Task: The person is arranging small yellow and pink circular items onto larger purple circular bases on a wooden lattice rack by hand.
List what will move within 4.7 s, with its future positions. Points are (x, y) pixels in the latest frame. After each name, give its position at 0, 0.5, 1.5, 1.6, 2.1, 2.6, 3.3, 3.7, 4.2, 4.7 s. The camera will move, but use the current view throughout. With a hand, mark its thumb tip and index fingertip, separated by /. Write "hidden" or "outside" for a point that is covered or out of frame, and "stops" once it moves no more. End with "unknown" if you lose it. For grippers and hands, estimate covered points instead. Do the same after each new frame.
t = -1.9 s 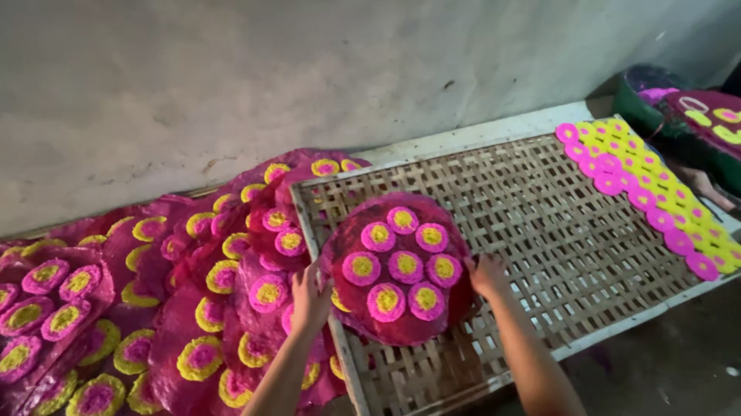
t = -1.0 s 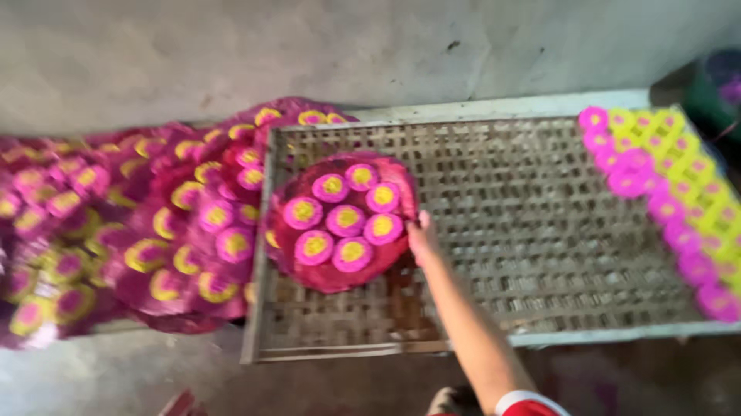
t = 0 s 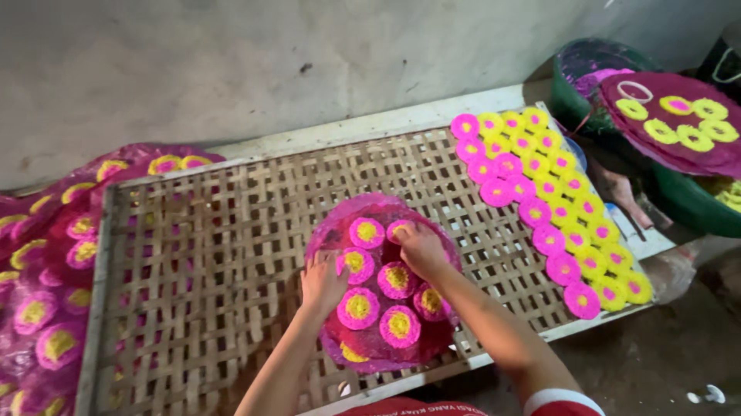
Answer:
pink disc with yellow center: (399, 232) (475, 204) (504, 212) stops
pink disc with yellow center: (367, 232) (359, 234) (498, 265) (509, 254) (513, 236) stops
pink disc with yellow center: (412, 266) (412, 266) (412, 266) (412, 266) (414, 275) (489, 283) (526, 268) stops
pink disc with yellow center: (432, 302) (432, 302) (432, 302) (432, 302) (432, 302) (431, 303) (429, 305) (510, 316) (544, 297) (540, 299)
pink disc with yellow center: (397, 278) (397, 278) (397, 278) (397, 278) (397, 278) (397, 278) (397, 278) (397, 278) (394, 280) (454, 281)
left hand: (346, 269)/(338, 253) (360, 235)/(345, 227) (490, 252)/(481, 233) (456, 256)/(442, 234) (423, 265)/(413, 256) (465, 291)/(454, 268) (442, 307)/(435, 300) (422, 280)/(411, 262) (385, 283)/(376, 275) (433, 282)/(413, 272)
right hand: (402, 245)/(398, 235) (478, 206)/(478, 208) (502, 243)/(488, 241) (505, 247)/(497, 234) (512, 235)/(514, 211) (502, 278)/(494, 270) (517, 279)/(516, 271) (521, 313)/(515, 300) (552, 300)/(559, 279) (455, 280)/(443, 280)

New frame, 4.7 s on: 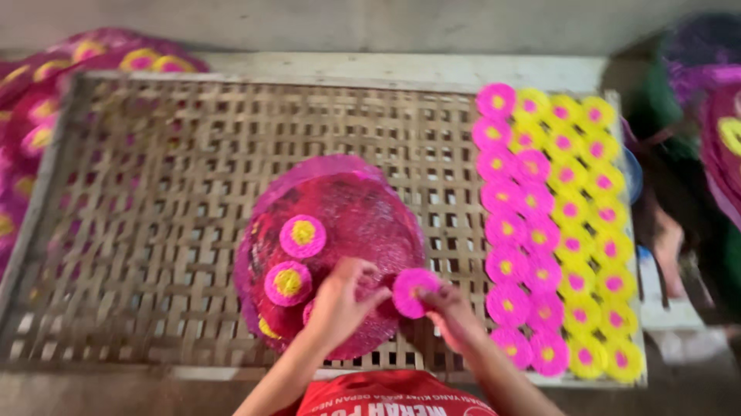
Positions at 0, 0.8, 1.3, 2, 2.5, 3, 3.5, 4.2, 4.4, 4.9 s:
dark red round plastic sheet: (333, 261) (333, 261) (333, 261) (354, 266) (346, 273) (372, 251) (379, 245) (352, 245) (355, 245) (360, 232)
pink disc with yellow center: (416, 292) (469, 116) (470, 114) (470, 114) (462, 114) (480, 115) stops
pink disc with yellow center: (302, 235) (319, 243) (389, 231) (469, 149) stops
pink disc with yellow center: (287, 283) (287, 283) (287, 283) (287, 283) (287, 283) (332, 234) (373, 207) (426, 119) (435, 111) (446, 114)
pink disc with yellow center: (310, 313) (310, 313) (310, 313) (310, 313) (310, 313) (310, 313) (310, 313) (310, 313) (310, 313) (343, 221)
left hand: (381, 290)/(366, 269) (313, 246)/(295, 235) (382, 220)/(364, 209) (272, 255)/(263, 253) (269, 254)/(264, 253) (312, 212)/(309, 215) (296, 249)/(288, 241) (290, 271)/(273, 264) (285, 275)/(274, 268) (320, 237)/(322, 238)
right hand: (422, 288)/(415, 280) (478, 114)/(483, 98) (388, 200)/(375, 204) (472, 140)/(474, 118) (462, 111)/(457, 105) (342, 229)/(345, 226) (378, 193)/(377, 188) (430, 114)/(423, 94) (441, 104)/(436, 82) (342, 239)/(337, 218)

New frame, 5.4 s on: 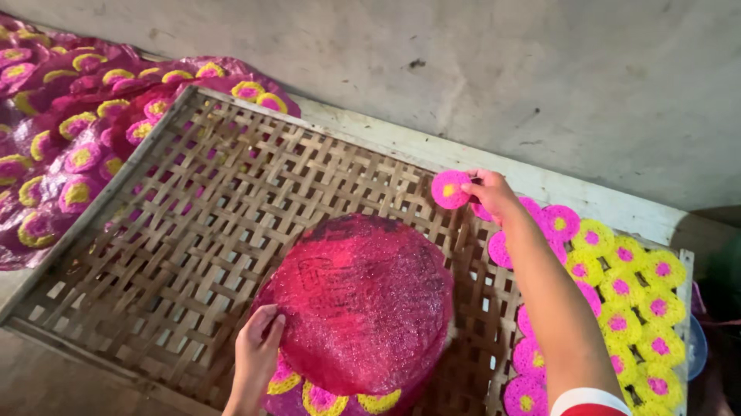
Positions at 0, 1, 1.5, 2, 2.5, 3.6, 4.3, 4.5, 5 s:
dark red round plastic sheet: (357, 305) (175, 291) stops
yellow disc with pink center: hidden (374, 296) (458, 244) (482, 231) stops
yellow disc with pink center: (339, 278) (339, 278) (356, 282) (419, 263) (454, 228) (449, 212) stops
yellow disc with pink center: hidden (354, 338) (354, 338) (354, 338) (372, 350) (504, 300) (508, 276) stops
yellow disc with pink center: hidden (405, 350) (405, 350) (405, 350) (405, 350) (405, 350) (419, 349) (460, 363) (506, 320)
left hand: (281, 315)/(279, 306) (321, 277)/(318, 257) (355, 284)/(347, 274) (417, 272)/(409, 259) (391, 338)/(403, 305) (414, 346)/(422, 312) (424, 352)/(421, 336) (444, 379)/(447, 359) (378, 389)/(382, 369)
right hand: (463, 187)/(462, 178) (376, 314)/(375, 294) (469, 240)/(470, 233) (469, 246)/(462, 250) (464, 229)/(465, 214) (507, 306)/(512, 291) (479, 328)/(479, 333) (477, 366)/(464, 352) (507, 320)/(519, 320)

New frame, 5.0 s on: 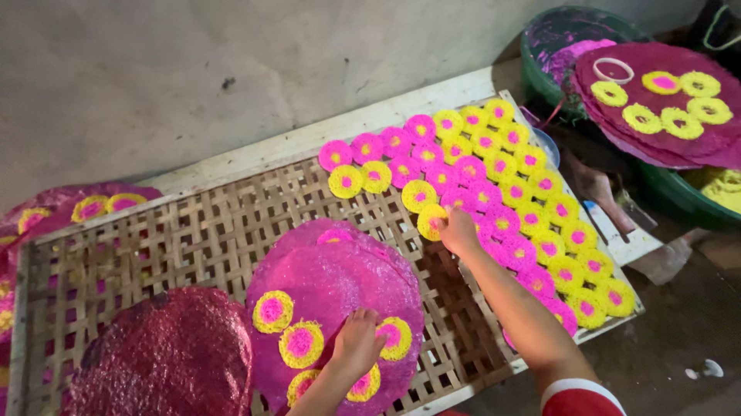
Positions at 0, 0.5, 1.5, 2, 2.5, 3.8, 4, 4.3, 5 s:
yellow disc with pink center: (393, 337) (413, 310) (436, 250) stops
yellow disc with pink center: (272, 311) (272, 311) (268, 304) (424, 286) (451, 280) stops
yellow disc with pink center: (362, 381) (362, 381) (362, 381) (362, 381) (364, 373) (467, 314) stops
yellow disc with pink center: (301, 343) (301, 343) (301, 343) (301, 343) (301, 343) (359, 342) (425, 349) (479, 345) (478, 353)
yellow disc with pink center: (303, 388) (303, 388) (303, 388) (303, 388) (303, 388) (303, 388) (303, 388) (304, 388) (398, 316)
left hand: (385, 339)/(377, 323) (416, 319)/(402, 302) (272, 304)/(258, 302) (356, 367)/(353, 334) (361, 373)/(354, 358) (364, 357)/(351, 339) (362, 387)/(346, 353) (299, 395)/(287, 369) (344, 353)/(329, 333)
right hand: (434, 222)/(441, 217) (439, 296)/(425, 300) (426, 262)/(431, 247) (425, 288)/(426, 276) (457, 286)/(467, 269) (409, 343)/(395, 341) (437, 347)/(428, 340) (484, 348)/(492, 342) (400, 308)/(397, 302)

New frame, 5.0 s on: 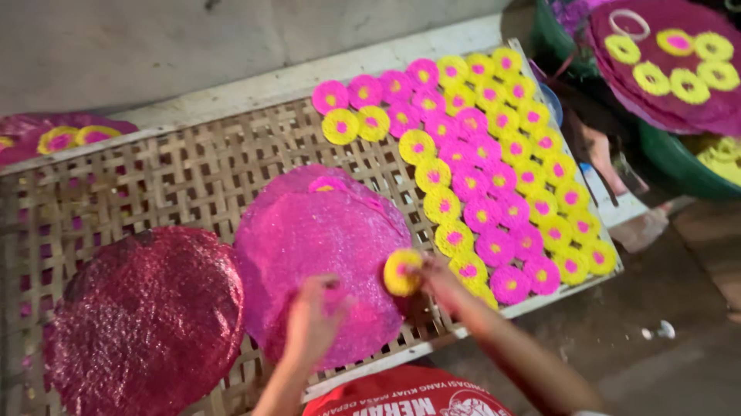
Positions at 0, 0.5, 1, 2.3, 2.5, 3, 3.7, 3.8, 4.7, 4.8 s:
magenta round plastic sheet: (324, 272) (324, 272) (324, 278) (125, 331) (143, 326) (74, 352) (58, 315) stops
light purple round plastic sheet: (304, 174) (304, 174) (304, 174) (304, 174) (304, 174) (304, 174) (327, 257) (309, 266) (253, 271) (253, 271)
yellow disc with pink center: (403, 272) (391, 157) (392, 151) stops
pink disc with yellow center: hidden hidden (340, 187) (326, 192) (330, 188) (365, 159) (351, 154) stops
pink disc with yellow center: hidden hidden hidden (356, 222) (356, 222) (356, 222) (356, 222) (356, 222) (336, 198) (371, 187)
left hand: (350, 303)/(335, 284) (275, 260)/(249, 244) (286, 234)/(272, 206) (106, 357)/(44, 364) (103, 356)/(58, 361) (59, 353)/outside (263, 255)/(255, 251) (241, 265)/(233, 261) (265, 252)/(264, 231) (266, 254)/(265, 233)
right hand: (406, 264)/(402, 258) (396, 153)/(399, 138) (365, 207)/(368, 193) (321, 210)/(333, 196) (335, 199)/(338, 183) (376, 153)/(379, 145) (366, 193)/(371, 172) (373, 204)/(378, 187) (363, 190)/(359, 190) (390, 180)/(388, 179)

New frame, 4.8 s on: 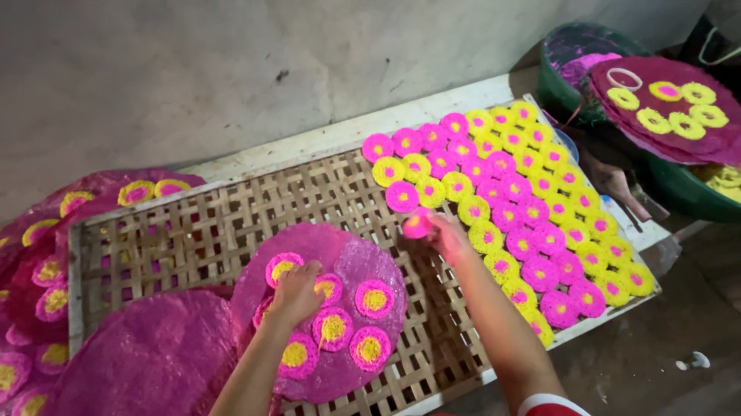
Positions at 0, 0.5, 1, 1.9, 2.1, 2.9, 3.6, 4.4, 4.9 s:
pink disc with yellow center: (417, 224) (450, 216) stops
pink disc with yellow center: (325, 289) (349, 275) (437, 256) (464, 239) stops
pink disc with yellow center: (374, 299) (374, 299) (392, 300) (429, 300) (460, 280) (471, 269) stops
pink disc with yellow center: (284, 270) (284, 270) (284, 270) (284, 270) (284, 270) (386, 302) (484, 301) stops
pink disc with yellow center: (369, 348) (369, 348) (369, 348) (369, 348) (369, 348) (369, 348) (373, 354) (449, 334) (502, 336)
left hand: (321, 291)/(319, 271) (352, 277)/(347, 260) (417, 287)/(407, 268) (426, 308)/(421, 295) (337, 279)/(320, 267) (388, 308)/(382, 294) (366, 349)/(368, 332) (452, 353)/(447, 330) (340, 321)/(332, 298)
right hand: (427, 218)/(424, 217) (452, 215)/(463, 203) (441, 257)/(435, 256) (444, 292)/(427, 291) (463, 278)/(460, 268) (420, 295)/(402, 294) (485, 303)/(492, 285) (469, 328)/(453, 328) (505, 339)/(516, 332)

